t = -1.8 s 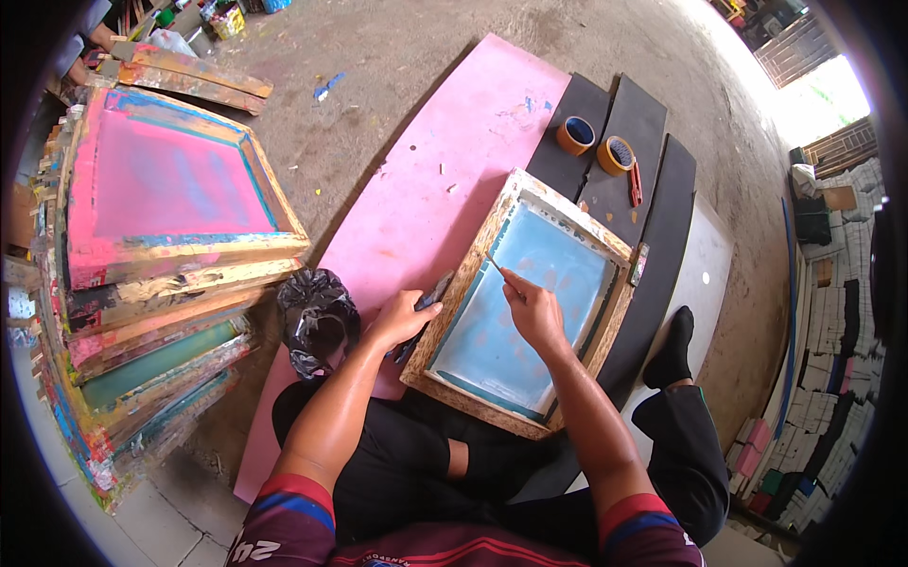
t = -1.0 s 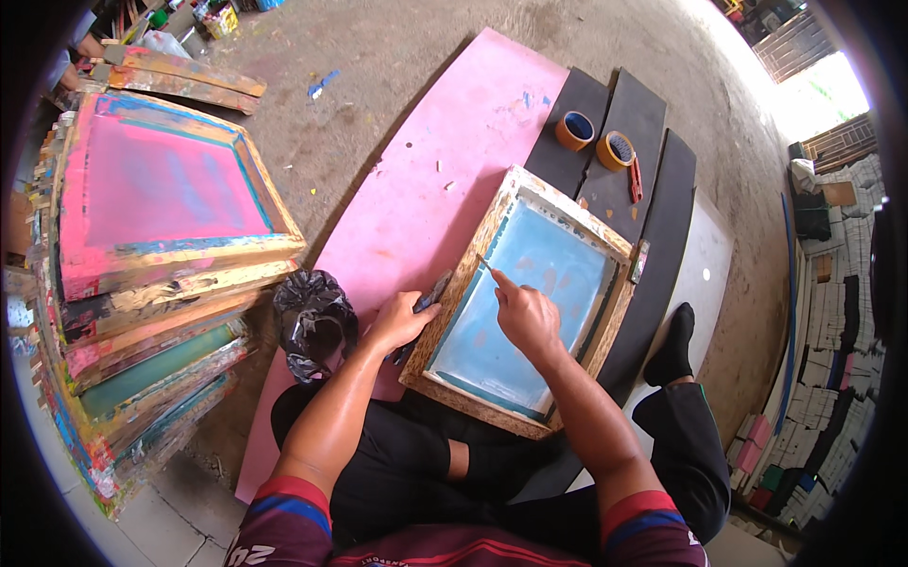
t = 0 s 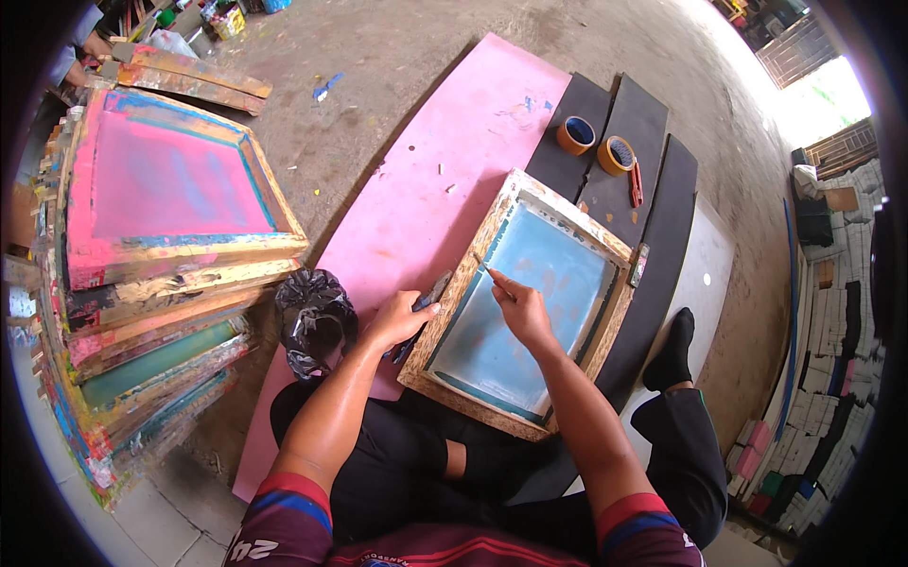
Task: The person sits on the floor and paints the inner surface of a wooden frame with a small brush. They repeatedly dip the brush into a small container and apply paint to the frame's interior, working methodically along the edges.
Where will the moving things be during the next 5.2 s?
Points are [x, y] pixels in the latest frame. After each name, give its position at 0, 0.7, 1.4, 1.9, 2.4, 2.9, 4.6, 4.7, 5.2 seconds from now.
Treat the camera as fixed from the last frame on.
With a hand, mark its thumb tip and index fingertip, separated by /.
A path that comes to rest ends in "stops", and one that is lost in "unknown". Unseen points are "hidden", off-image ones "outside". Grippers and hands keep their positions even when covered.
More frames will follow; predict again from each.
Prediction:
small thin brush: [491, 272] [492, 254] [493, 257] [489, 256] [491, 250] [490, 259] [489, 262] [486, 263] [493, 253]
right hand: [493, 284]/[497, 266] [501, 272]/[496, 257] [498, 273]/[491, 259] [497, 272]/[492, 250] [497, 254]/[485, 251] [499, 277]/[496, 261] [495, 273]/[493, 258] [495, 273]/[491, 261] [503, 272]/[500, 256]

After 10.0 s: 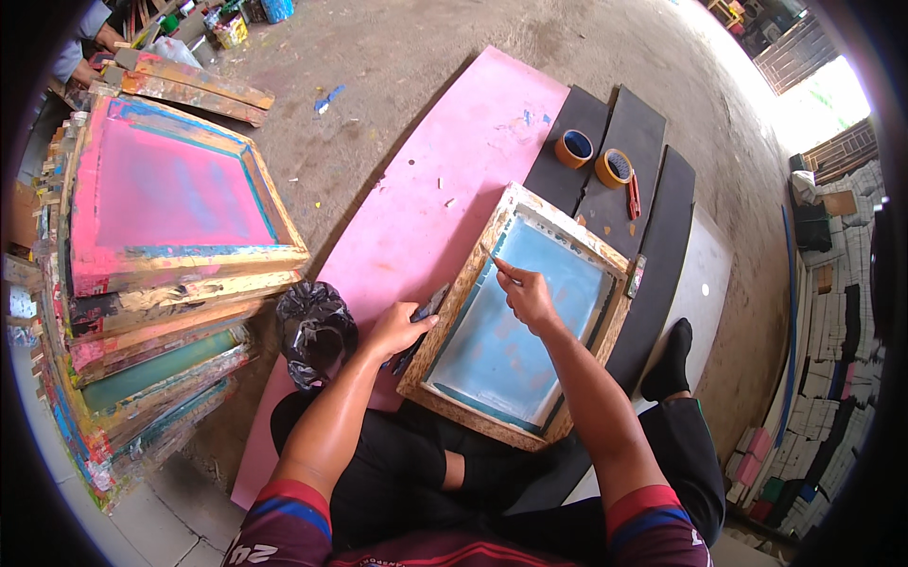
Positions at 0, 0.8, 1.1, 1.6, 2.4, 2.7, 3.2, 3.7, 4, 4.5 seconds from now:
small thin brush: [497, 262] [495, 251] [493, 252] [493, 241] [493, 252] [498, 253] [490, 247] [497, 259] stops
right hand: [499, 274]/[498, 257] [503, 268]/[500, 253] [500, 274]/[497, 257] [500, 259]/[495, 240] [503, 270]/[498, 252] [504, 271]/[500, 254] [498, 256]/[493, 244] [505, 277]/[501, 261] [503, 281]/[497, 263] [498, 275]/[495, 259]

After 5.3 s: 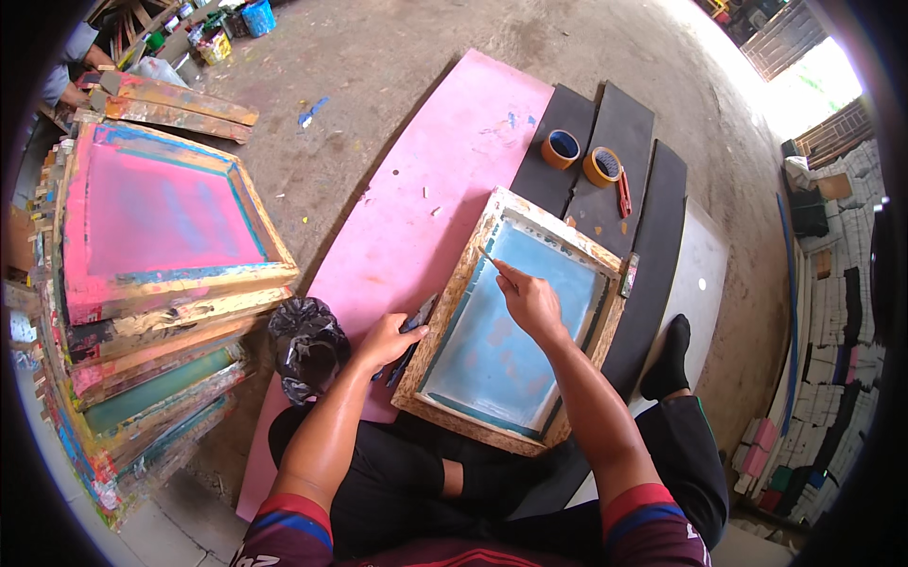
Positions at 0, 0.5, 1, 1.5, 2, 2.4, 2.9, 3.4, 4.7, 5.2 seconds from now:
right hand: [499, 280]/[496, 264] [499, 278]/[495, 262] [492, 278]/[490, 260] [492, 279]/[489, 262] [496, 266]/[485, 259] [497, 264]/[493, 249] [497, 271]/[495, 256] [496, 262]/[493, 246] stops

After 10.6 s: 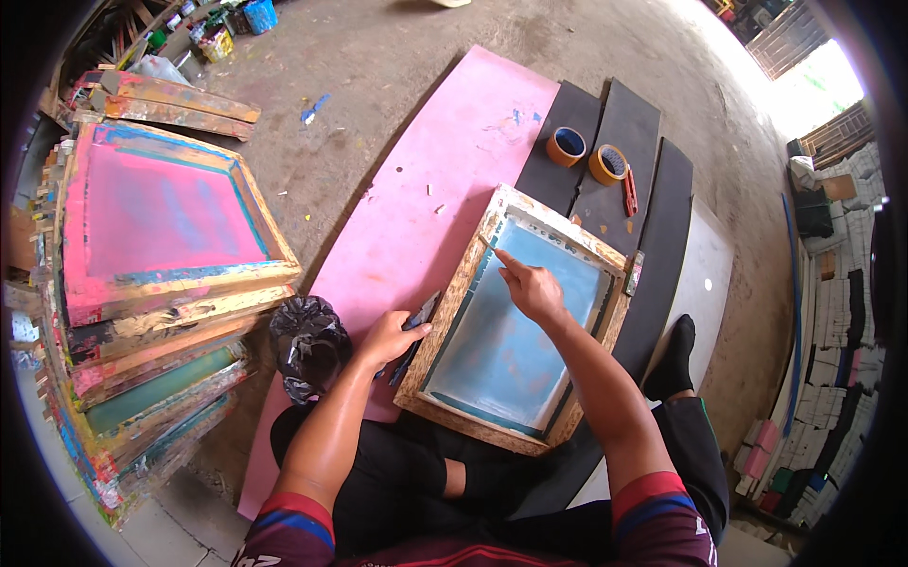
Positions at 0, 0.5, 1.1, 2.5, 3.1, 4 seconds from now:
right hand: [503, 269]/[503, 249] [504, 255]/[496, 245] [505, 269]/[501, 253] [498, 267]/[497, 254] [506, 253]/[503, 237] [504, 250]/[501, 232]

